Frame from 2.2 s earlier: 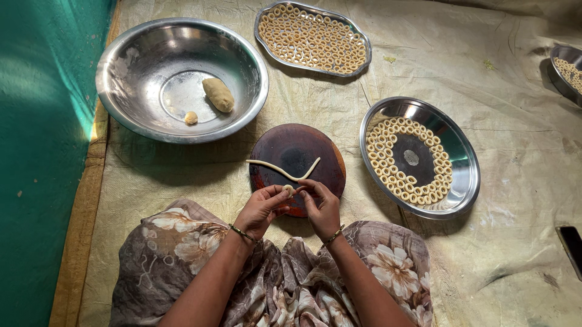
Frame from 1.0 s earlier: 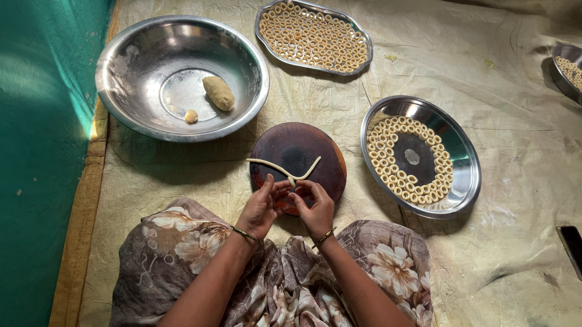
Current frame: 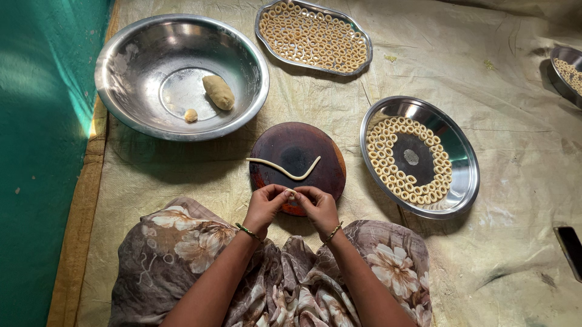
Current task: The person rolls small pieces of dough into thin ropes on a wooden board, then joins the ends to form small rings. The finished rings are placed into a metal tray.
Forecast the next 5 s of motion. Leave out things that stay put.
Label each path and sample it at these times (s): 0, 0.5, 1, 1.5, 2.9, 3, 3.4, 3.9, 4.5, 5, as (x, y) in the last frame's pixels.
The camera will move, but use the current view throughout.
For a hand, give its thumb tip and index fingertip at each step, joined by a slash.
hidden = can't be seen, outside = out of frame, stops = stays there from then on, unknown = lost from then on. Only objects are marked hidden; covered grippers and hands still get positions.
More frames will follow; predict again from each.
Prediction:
small dough ring: (291, 193) (295, 195) (297, 198) (297, 197) (430, 188) (431, 187) (429, 185) (428, 185) hidden hidden
left hand: (289, 192)/(291, 192) (293, 196)/(296, 198) (296, 198)/(295, 200) (295, 198)/(295, 200) (288, 199)/(290, 196) (289, 201)/(290, 197) (290, 201)/(291, 197) (289, 197)/(290, 195) (277, 185)/(277, 191) (276, 192)/(260, 174)
right hand: (298, 195)/(295, 191) (299, 194)/(296, 191) (302, 194)/(299, 188) (303, 195)/(302, 187) (435, 188)/(438, 185) (435, 187)/(438, 184) (438, 189)/(432, 185) (442, 187)/(441, 180) (334, 169)/(332, 165) (327, 176)/(317, 162)

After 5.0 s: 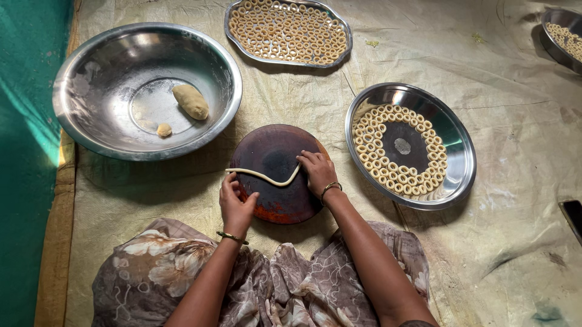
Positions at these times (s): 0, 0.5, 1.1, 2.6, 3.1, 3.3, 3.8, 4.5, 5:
left hand: (257, 194)/(238, 177) (281, 192)/(280, 170) (288, 180)/(288, 178) (287, 178)/(285, 178) (255, 181)/(262, 170) (252, 175)/(255, 174) (243, 169)/(243, 154) (238, 170)/(237, 162) (241, 170)/(241, 165)
right hand: (311, 171)/(298, 157) (311, 174)/(309, 169) (312, 182)/(311, 170) (318, 171)/(316, 163) (324, 170)/(322, 164) (329, 171)/(328, 166) (337, 165)/(341, 157) (293, 181)/(301, 156) (291, 185)/(304, 162)

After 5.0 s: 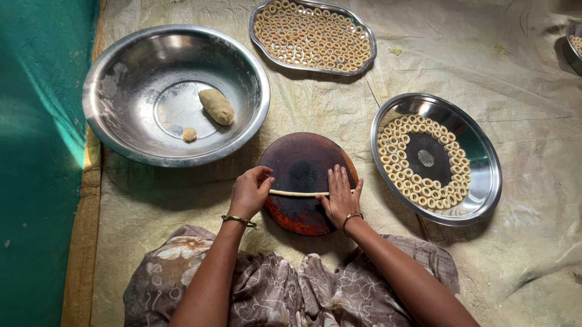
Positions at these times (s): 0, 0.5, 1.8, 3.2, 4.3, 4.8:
long dough rope: (305, 194) (304, 194) (305, 181) (307, 170) (308, 173) (306, 188)
left hand: (271, 179)/(270, 174) (276, 182)/(273, 176) (269, 177)/(265, 174) (272, 174)/(270, 168) (265, 168)/(263, 165) (259, 169)/(257, 164)
right hand: (317, 194)/(330, 170) (316, 188)/(328, 166) (293, 173)/(306, 150) (273, 146)/(285, 126) (264, 149)/(274, 127) (273, 202)/(287, 171)

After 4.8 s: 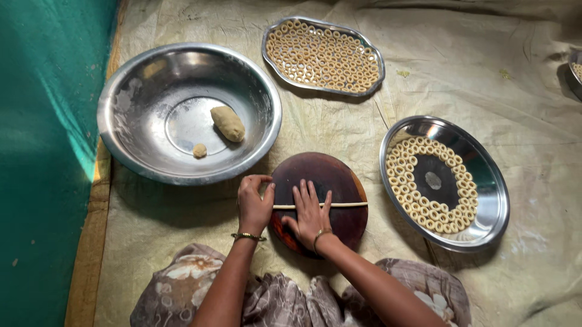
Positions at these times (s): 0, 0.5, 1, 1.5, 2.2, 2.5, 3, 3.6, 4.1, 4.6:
long dough rope: (316, 205) (320, 214) (317, 189) (321, 222) (316, 202) (318, 216) (316, 215) (311, 198) (315, 203) (327, 203)
left hand: (271, 185)/(269, 180) (271, 186)/(260, 173) (272, 187)/(261, 175) (272, 188)/(253, 170) (274, 191)/(255, 172) (291, 218)/(283, 199) (269, 214)/(270, 210) (264, 199)/(263, 195) (320, 210)/(324, 197) (337, 207)/(334, 204)
right hand: (283, 218)/(297, 187) (285, 234)/(302, 203) (289, 186)/(305, 162) (300, 263)/(313, 227) (303, 209)/(318, 183) (316, 247)/(323, 213) (358, 221)/(360, 205) (356, 210)/(356, 202) (353, 213)/(352, 203) (370, 206)/(369, 196)

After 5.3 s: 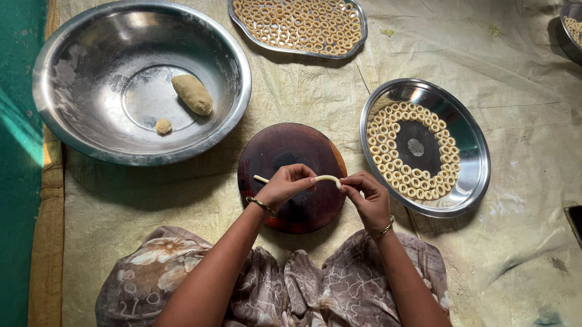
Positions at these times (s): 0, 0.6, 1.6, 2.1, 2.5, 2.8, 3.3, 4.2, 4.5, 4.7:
long dough rope: (304, 183) (304, 191) (295, 190) (295, 190) (301, 199) stops
small dough ring: hidden hidden hidden (321, 178) (324, 191) (320, 190) (321, 191) (322, 184) (320, 186) (318, 188)
left hand: (315, 181)/(315, 180) (315, 175)/(316, 179) (318, 182)/(321, 177) (315, 177)/(317, 180) (317, 184)/(322, 191) (316, 182)/(317, 187) (319, 193)/(315, 195) (319, 182)/(317, 173) (321, 187)/(316, 183) (318, 186)/(312, 185)
right hand: (342, 188)/(342, 183) (333, 188)/(324, 178) (326, 186)/(329, 184) (330, 178)/(333, 179) (330, 180)/(325, 174) (320, 192)/(317, 182) (321, 192)/(318, 186) (329, 184)/(331, 170) (325, 188)/(327, 172) (323, 188)/(326, 173)

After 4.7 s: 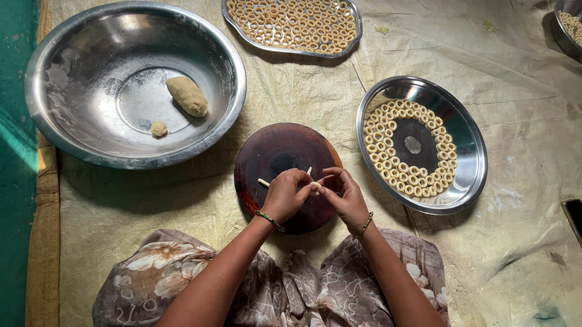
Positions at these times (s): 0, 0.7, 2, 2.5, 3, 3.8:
small dough ring: (315, 188) (317, 186) (307, 169) (302, 166) (303, 169) (304, 170)
left hand: (315, 186)/(308, 185) (313, 182)/(320, 184) (303, 172)/(308, 172) (298, 168)/(301, 171) (303, 172)/(306, 171) (303, 172)/(307, 172)

